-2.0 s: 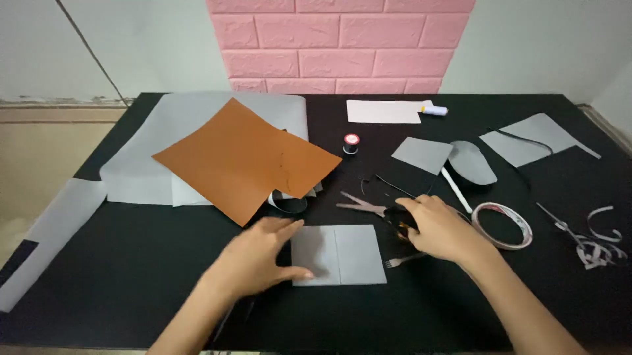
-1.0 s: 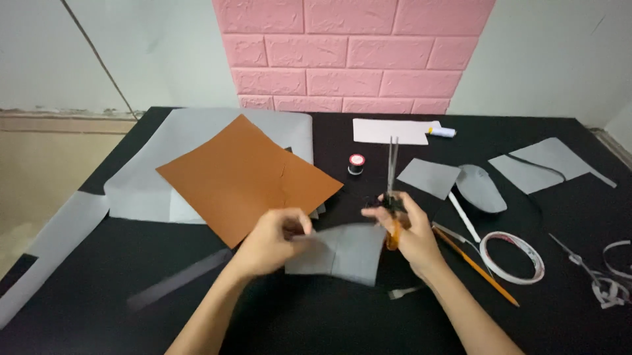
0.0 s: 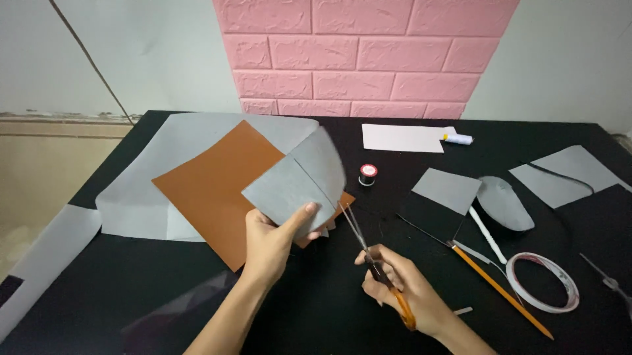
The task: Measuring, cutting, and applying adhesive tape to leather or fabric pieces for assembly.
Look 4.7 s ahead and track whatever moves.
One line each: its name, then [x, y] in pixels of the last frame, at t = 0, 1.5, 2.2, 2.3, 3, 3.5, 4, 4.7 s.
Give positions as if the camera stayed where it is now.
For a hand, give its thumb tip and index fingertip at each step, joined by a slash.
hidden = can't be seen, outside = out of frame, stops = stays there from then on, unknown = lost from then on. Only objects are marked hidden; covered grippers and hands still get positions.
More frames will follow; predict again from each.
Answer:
gray leather piece: [298, 183] [341, 201] stops
left hand: [313, 204]/[309, 206] [339, 225]/[332, 222] [341, 227]/[333, 227] [340, 228]/[334, 221] [341, 227]/[334, 230] [342, 229]/[335, 227] [342, 228]/[335, 230] [338, 229]/[331, 225]

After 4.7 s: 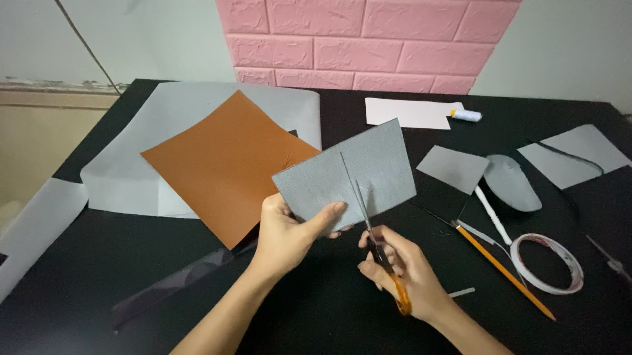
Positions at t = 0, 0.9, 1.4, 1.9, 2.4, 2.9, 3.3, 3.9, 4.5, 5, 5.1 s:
gray leather piece: [347, 179] [343, 177] [340, 176] [332, 180] [342, 198] [348, 204] [345, 204] [338, 206] [338, 213] [344, 226] [344, 226]
left hand: [341, 207]/[333, 203] [338, 202]/[332, 196] [338, 202]/[331, 200] [333, 198]/[326, 191] [339, 200]/[331, 192] [348, 207]/[338, 198] [345, 206]/[336, 197] [345, 206]/[336, 193] [332, 193]/[317, 217] [348, 205]/[345, 218] [348, 206]/[342, 222]
right hand: [358, 262]/[358, 249] [356, 259]/[359, 255] [356, 258]/[361, 256] [355, 264]/[361, 260] [358, 265]/[358, 258] [361, 260]/[363, 262] [358, 257]/[360, 263] [359, 256]/[355, 259] [357, 265]/[362, 270] [361, 270]/[362, 263] [360, 267]/[360, 263]

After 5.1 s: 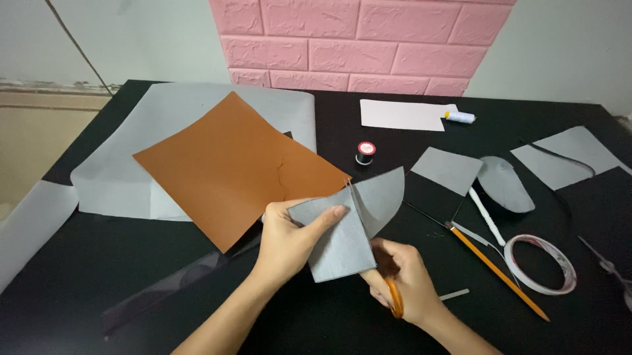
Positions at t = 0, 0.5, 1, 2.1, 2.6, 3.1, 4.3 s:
orange-handled scissors: [374, 254] [373, 253] [372, 250] [375, 246] [374, 246] [373, 245] [427, 216]
gray leather piece: [340, 229] [339, 228] [333, 233] [339, 245] [337, 245] [338, 246] [249, 178]
small gray-backed black leather piece: hidden hidden [358, 191] [373, 199] [373, 201] [374, 202] [393, 224]
left hand: [343, 208]/[337, 224] [341, 208]/[334, 223] [340, 204]/[330, 219] [346, 212]/[337, 226] [346, 211]/[333, 228] [346, 212]/[336, 226] [244, 159]/[218, 142]
right hand: [356, 269]/[356, 265] [354, 269]/[354, 262] [356, 270]/[353, 261] [361, 277]/[359, 264] [357, 266]/[364, 268] [355, 263]/[358, 264] [400, 219]/[413, 205]

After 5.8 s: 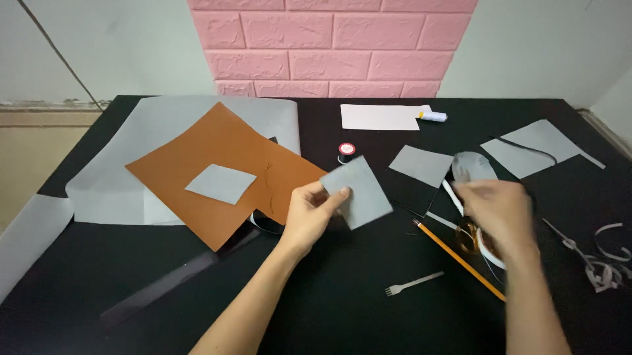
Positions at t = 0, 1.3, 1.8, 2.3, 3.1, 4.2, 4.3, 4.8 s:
small gray-backed black leather piece: [357, 191] [360, 185] [361, 191] [367, 198] stops
long black and gray leather panel: [415, 178] [373, 219] [365, 221] [368, 230] stops
left hand: [348, 189]/[352, 189] [366, 209]/[377, 185] [346, 181]/[324, 152] [364, 197]/[359, 189] [348, 190]/[348, 185] [340, 190]/[339, 185] stops
right hand: [457, 191]/[460, 187] [408, 196]/[382, 192] [380, 197]/[377, 178] [389, 194]/[384, 179] [396, 191]/[389, 185] [397, 187]/[391, 185] [396, 184]/[389, 182] [386, 191]/[389, 182]

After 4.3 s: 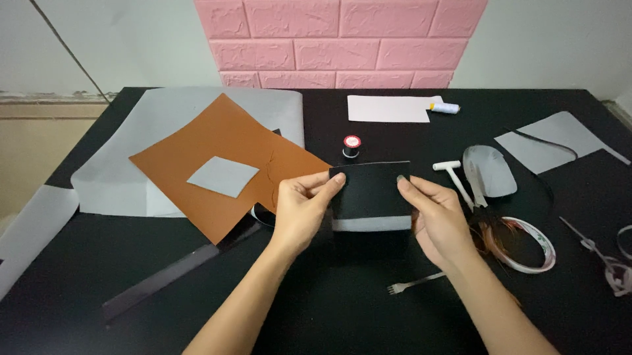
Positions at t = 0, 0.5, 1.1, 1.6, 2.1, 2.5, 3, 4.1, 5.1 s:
left hand: [341, 183]/[340, 178] [343, 180]/[343, 178] [355, 189]/[352, 174] [355, 191]/[352, 177] [353, 196]/[352, 181] [348, 196]/[348, 184] [349, 192]/[350, 178] [336, 172]/[339, 169] [328, 173]/[335, 175]
right hand: [399, 179]/[393, 176] [389, 185]/[392, 176] [392, 181]/[395, 176] [394, 181]/[393, 173] [401, 176]/[400, 173] [398, 181]/[402, 174] [381, 201]/[391, 160] [381, 205]/[381, 176] [381, 205]/[385, 176]

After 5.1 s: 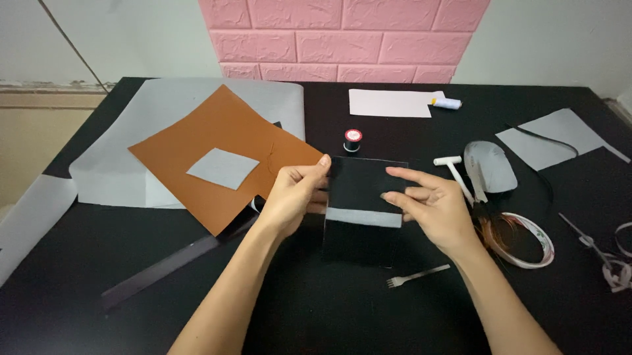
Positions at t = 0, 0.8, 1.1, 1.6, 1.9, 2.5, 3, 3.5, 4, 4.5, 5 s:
small gray-backed black leather piece: [366, 184] [364, 188] [364, 193] [358, 205] [345, 236] [350, 255] [356, 262] [360, 260] [360, 259] [355, 259] [365, 241]
long black and gray leather panel: [363, 217] [358, 218] [357, 223] [344, 235] [326, 257] [323, 269] [324, 274] [327, 275] [324, 273] [322, 267] [333, 245]
left hand: [330, 166]/[337, 169] [343, 193]/[345, 168] [336, 197]/[340, 175] [333, 208]/[332, 183] [325, 226]/[330, 204] [333, 238]/[338, 219] [329, 237]/[336, 229] [329, 291]/[333, 230] [334, 290]/[332, 228] [305, 245]/[304, 219] [318, 227]/[322, 213]
right hand: [383, 199]/[388, 170] [386, 195]/[386, 173] [390, 197]/[395, 163] [386, 216]/[385, 194] [378, 237]/[372, 233] [372, 268]/[377, 266] [375, 272]/[365, 249] [372, 278]/[362, 228] [374, 275]/[364, 230] [374, 274]/[363, 232] [371, 243]/[381, 208]

